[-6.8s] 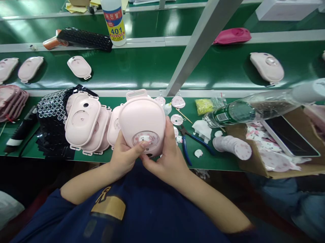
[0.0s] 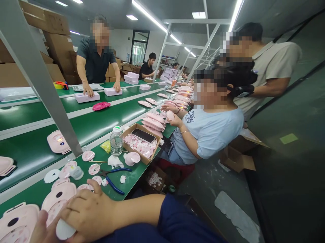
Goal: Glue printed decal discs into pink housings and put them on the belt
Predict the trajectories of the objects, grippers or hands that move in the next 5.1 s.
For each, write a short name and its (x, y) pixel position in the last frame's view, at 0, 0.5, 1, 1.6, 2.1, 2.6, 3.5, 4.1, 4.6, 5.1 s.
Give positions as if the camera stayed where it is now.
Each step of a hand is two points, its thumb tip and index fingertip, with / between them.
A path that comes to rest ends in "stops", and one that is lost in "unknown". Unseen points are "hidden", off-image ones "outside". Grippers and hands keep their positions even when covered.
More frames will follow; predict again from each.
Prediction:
stack of printed decal discs: (66, 227) (59, 231) (66, 216) outside outside outside outside outside outside outside
printed decal disc: hidden hidden hidden hidden hidden outside (41, 149) (41, 149) (49, 147) (51, 144)
left hand: (56, 201)/(68, 191) (54, 201)/(66, 200) (67, 213)/(77, 192) outside/(33, 225) outside outside outside outside outside outside
right hand: (61, 236)/(65, 213) outside/(54, 223) (73, 200)/(67, 205) outside outside outside (35, 150)/(40, 145) (38, 152)/(38, 149) (42, 148)/(45, 144) (43, 143)/(46, 139)

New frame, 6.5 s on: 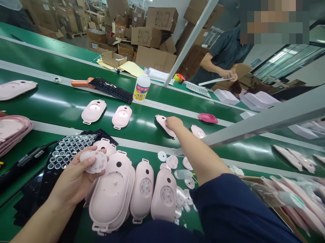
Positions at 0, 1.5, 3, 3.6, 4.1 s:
stack of printed decal discs: (94, 161) (113, 165) (90, 163) (103, 148) (98, 153)
printed decal disc: (167, 125) (181, 128) stops
printed decal disc: hidden (135, 152) (138, 118) (156, 121) (156, 121)
left hand: (100, 157)/(94, 148) (113, 168)/(116, 152) (94, 160)/(91, 149) (106, 146)/(102, 139) (104, 147)/(103, 142)
right hand: (165, 125)/(167, 123) (135, 148)/(132, 151) (138, 120)/(138, 116) (114, 138)/(109, 129) (120, 126)/(115, 130)

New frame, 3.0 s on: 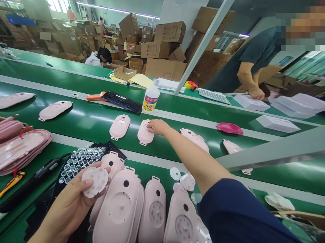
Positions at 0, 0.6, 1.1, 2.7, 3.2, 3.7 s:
stack of printed decal discs: (95, 182) (110, 165) (103, 170) (106, 174) hidden hidden
printed decal disc: (147, 130) (166, 132) stops
printed decal disc: hidden hidden (123, 143) (229, 195) stops
left hand: (99, 179)/(98, 165) (112, 163)/(109, 154) (109, 165)/(110, 158) unknown
right hand: (147, 131)/(147, 127) (120, 155)/(116, 145) (127, 140)/(122, 144) (110, 187)/(109, 176) unknown

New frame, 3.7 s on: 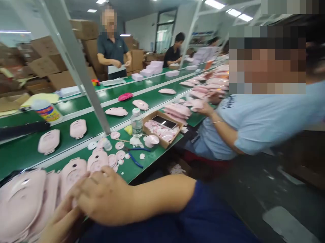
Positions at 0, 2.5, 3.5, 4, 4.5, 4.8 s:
pink housing with decal: (97, 163) (97, 163) (97, 160) (97, 160) (96, 182) (96, 165)
left hand: (96, 178)/(102, 172) (89, 173)/(88, 168) (92, 171)/(86, 158) (88, 172)/(88, 159) unknown
right hand: (87, 204)/(79, 195) (115, 178)/(112, 173) (100, 164)/(103, 145) (105, 166)/(109, 143) (100, 184)/(93, 170) (104, 167)/(105, 161)

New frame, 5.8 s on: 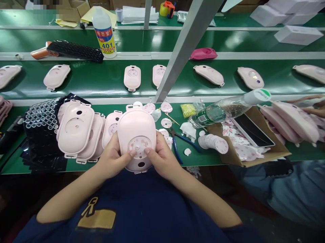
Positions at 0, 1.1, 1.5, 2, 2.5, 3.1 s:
pink housing with decal: (137, 139) (122, 132) (131, 135) (133, 139) (132, 144) (131, 144)
small clear glue bottle: hidden (167, 145) (163, 158) (165, 165) (170, 173) (169, 173)
left hand: (135, 148)/(130, 129) (121, 145)/(118, 128) (126, 155)/(124, 126) (126, 160)/(124, 131) (124, 165)/(122, 135) (125, 165)/(121, 134)
right hand: (144, 148)/(143, 131) (167, 149)/(161, 136) (168, 161)/(155, 146) (168, 166)/(157, 153) (173, 170)/(164, 160) (173, 173)/(164, 162)

